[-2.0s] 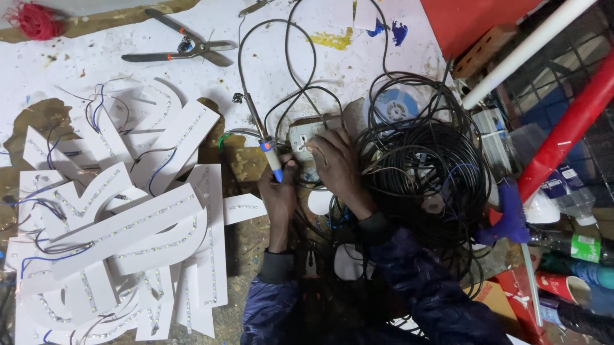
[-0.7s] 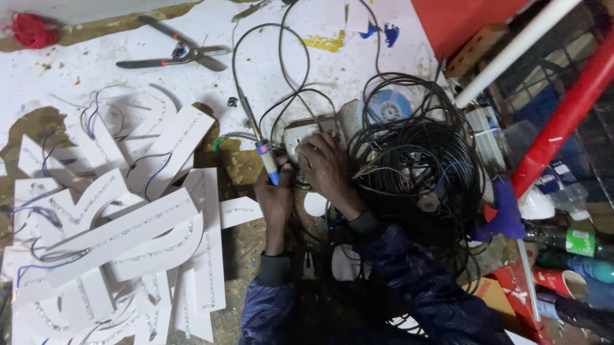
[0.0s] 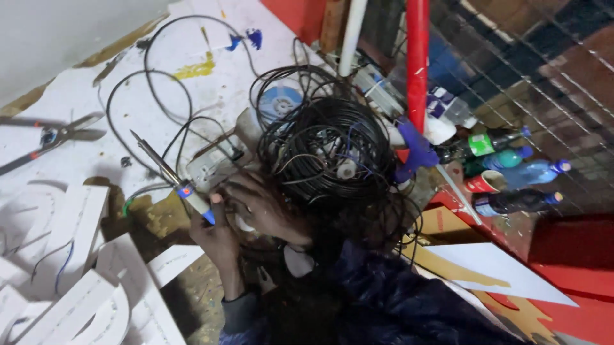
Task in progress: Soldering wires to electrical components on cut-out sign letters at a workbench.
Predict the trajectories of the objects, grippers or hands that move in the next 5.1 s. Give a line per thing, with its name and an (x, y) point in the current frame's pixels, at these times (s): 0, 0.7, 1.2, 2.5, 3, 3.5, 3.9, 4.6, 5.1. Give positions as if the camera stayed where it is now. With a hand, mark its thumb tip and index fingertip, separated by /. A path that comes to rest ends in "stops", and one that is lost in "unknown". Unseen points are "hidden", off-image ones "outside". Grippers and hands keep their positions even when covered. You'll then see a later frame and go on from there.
soldering iron with blue and grey handle: (184, 191) (291, 189) (409, 153) (343, 194) (208, 204) (211, 155) (206, 153) (209, 156) (247, 180)
purple hot glue gun: (415, 149) (415, 149) (418, 152) (360, 145) (326, 147) (291, 143) (294, 143) (294, 151) (366, 138)
left hand: (217, 191)/(221, 204) (315, 211)/(312, 204) (421, 172)/(415, 171) (371, 197)/(375, 200) (241, 208)/(230, 207) (227, 178)/(210, 166) (224, 178)/(206, 168) (226, 174)/(208, 169) (276, 198)/(270, 183)
right hand: (230, 199)/(223, 190) (316, 211)/(307, 201) (418, 178)/(418, 173) (371, 180)/(367, 163) (346, 181)/(340, 164) (307, 181)/(305, 163) (306, 181)/(306, 162) (307, 188)/(304, 169) (362, 179)/(358, 161)

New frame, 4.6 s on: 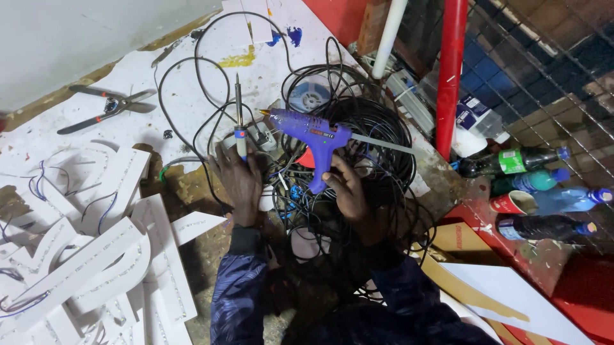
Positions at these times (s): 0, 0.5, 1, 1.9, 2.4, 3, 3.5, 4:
soldering iron with blue and grey handle: (240, 132) (267, 153) (345, 182) (337, 216) (464, 134) (398, 131) (335, 106) (303, 112)
purple hot glue gun: (316, 137) (386, 132) (434, 167) stops
left hand: (252, 151)/(238, 144) (290, 174)/(287, 160) (363, 208)/(366, 203) (356, 242)/(355, 219) (321, 253)/(323, 247) (243, 228)/(247, 234) (272, 148)/(262, 140) (268, 147)/(257, 139)
right hand: (324, 174)/(324, 156) (376, 170)/(376, 153) (426, 181)/(424, 175) (357, 266)/(342, 253) (471, 195)/(445, 187) (385, 179)/(383, 172) (321, 145)/(312, 141) (294, 148)/(289, 146)

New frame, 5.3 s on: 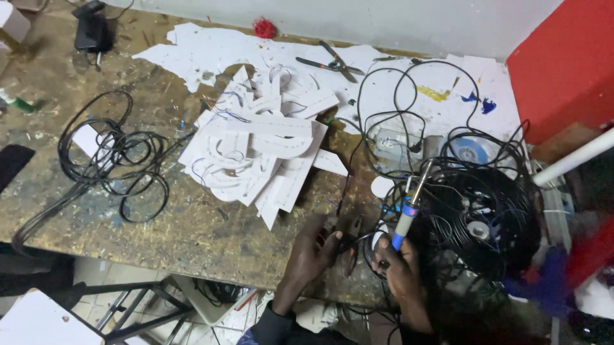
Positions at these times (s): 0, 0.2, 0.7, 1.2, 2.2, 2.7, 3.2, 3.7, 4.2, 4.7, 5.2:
soldering iron with blue and grey handle: (410, 209) (364, 193) (328, 198) (311, 174) (326, 158) (316, 12) (280, 1) (293, 23) (275, 161) (274, 185) (433, 238)
bundle of red wire: (264, 29) (264, 29) (264, 29) (264, 29) (264, 29) (264, 29) (267, 31) (215, 17) (243, 173) (241, 220) (328, 237)
pile of white cut-out sign letters: (264, 142) (264, 142) (264, 142) (258, 142) (280, 109) stops
left hand: (338, 234)/(334, 211) (306, 231)/(310, 222) (188, 179)/(167, 177) (201, 167)/(191, 171) (227, 169)/(221, 157) (242, 48)/(249, 50) (274, 53)/(278, 45) (202, 35)/(205, 23) (237, 183)/(227, 184) (238, 213)/(239, 209) (321, 228)/(327, 222)
right hand: (381, 240)/(381, 248) (343, 224)/(344, 227) (297, 219)/(303, 221) (281, 189)/(285, 194) (298, 175)/(316, 163) (289, 44)/(298, 51) (276, 24)/(288, 24) (286, 51)/(287, 55) (256, 190)/(262, 187) (259, 212)/(261, 212) (398, 252)/(407, 250)

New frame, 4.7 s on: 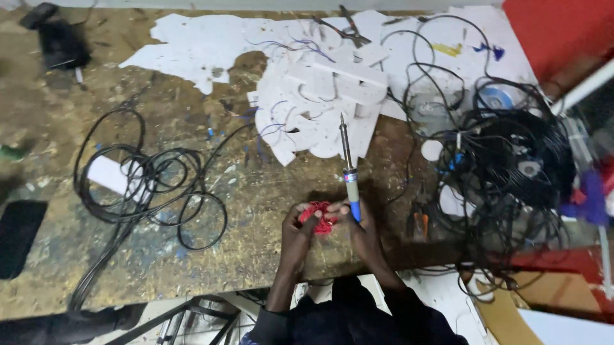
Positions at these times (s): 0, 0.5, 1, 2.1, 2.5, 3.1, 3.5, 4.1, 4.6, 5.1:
soldering iron with blue and grey handle: (350, 175) (530, 189) (577, 177) (450, 160) (451, 191) (442, 192) (432, 191) (463, 157) (443, 163) (444, 131)
bundle of red wire: (318, 218) (413, 213) (498, 155) (488, 136) stops
straight white letter strip with wires: (350, 69) (350, 69) (350, 69) (350, 69) (350, 69) (350, 69) (350, 69) (354, 65) (353, 68) (363, 72)
left hand: (318, 212)/(312, 208) (415, 205)/(415, 199) (512, 151)/(508, 134) (440, 210)/(433, 190) (427, 216)/(426, 207) (442, 240)/(437, 211) (419, 187)/(415, 173) (381, 96)/(390, 75) (368, 96)/(367, 73) (381, 132)/(374, 116)
right hand: (344, 206)/(341, 205) (504, 210)/(501, 206) (560, 196)/(541, 197) (443, 188)/(433, 190) (443, 215)/(443, 214) (427, 208)/(427, 200) (416, 204)/(432, 196) (455, 181)/(449, 170) (441, 184)/(438, 174) (441, 154)/(428, 149)

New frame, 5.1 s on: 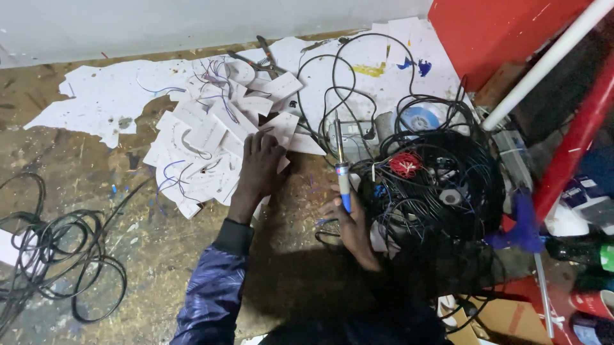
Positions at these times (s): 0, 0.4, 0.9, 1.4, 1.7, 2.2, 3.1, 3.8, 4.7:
soldering iron with blue and grey handle: (342, 170) (321, 164) (316, 182) (292, 208) (293, 191) (329, 174) (357, 198) (331, 198) (418, 248)
straight white letter strip with wires: (235, 122) (234, 139) (248, 212) (209, 264) (210, 272) (200, 276) stops
white letter r: hidden hidden (214, 125) (214, 125) (214, 125) (237, 113) (242, 268) (221, 281) (221, 281)
white letter t: (240, 146) (240, 146) (240, 146) (240, 146) (240, 146) (240, 146) (240, 146) (240, 146) (389, 180)
left hand: (291, 170)/(283, 154) (252, 197)/(255, 192) (249, 255)/(251, 252) (206, 292)/(203, 261) (205, 275)/(210, 248) (241, 139)/(237, 119) (226, 283)/(218, 255) (259, 184)/(255, 174) (378, 232)/(379, 238)
right hand: (337, 197)/(332, 188) (315, 194)/(313, 180) (301, 211)/(301, 197) (275, 233)/(279, 222) (288, 219)/(290, 209) (322, 205)/(321, 196) (332, 222)/(334, 214) (314, 228)/(313, 226) (390, 264)/(393, 257)

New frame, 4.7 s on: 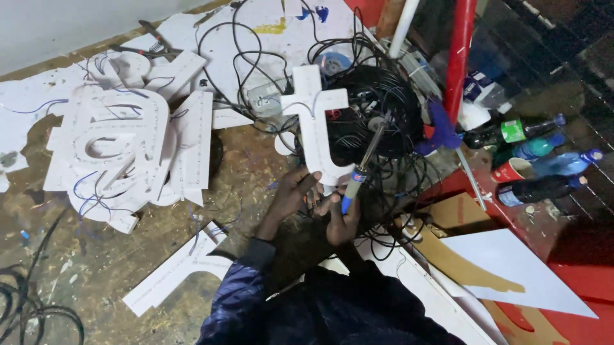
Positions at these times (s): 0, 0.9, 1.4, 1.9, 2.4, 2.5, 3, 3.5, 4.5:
soldering iron with blue and grey handle: (359, 175) (266, 156) (266, 156) (247, 175) (220, 193) (224, 191) (263, 178) (246, 173) (255, 183)
white letter t: (315, 123) (333, 146) stops
white letter a: (125, 144) (124, 140) (127, 130) (191, 251) (195, 256) stops
straight white letter strip with blue wire: hidden hidden hidden (133, 154) (133, 154) (129, 155) (150, 185) (181, 258) (181, 258)
white letter a: hidden hidden hidden (56, 187) (56, 187) (56, 187) (56, 187) (56, 187) (186, 257)
left hand: (319, 173)/(324, 180) (156, 180)/(164, 177) (153, 178)/(159, 183) (161, 292)/(172, 291) (134, 235)/(119, 228) (133, 200)/(108, 186) (140, 221)/(105, 198) (146, 214)/(132, 209) (170, 287)/(181, 283)
right hand: (340, 198)/(341, 192) (268, 189)/(267, 189) (260, 187)/(260, 187) (242, 210)/(241, 202) (222, 225)/(220, 219) (224, 223)/(223, 217) (250, 212)/(247, 204) (240, 205)/(240, 199) (255, 214)/(253, 207)

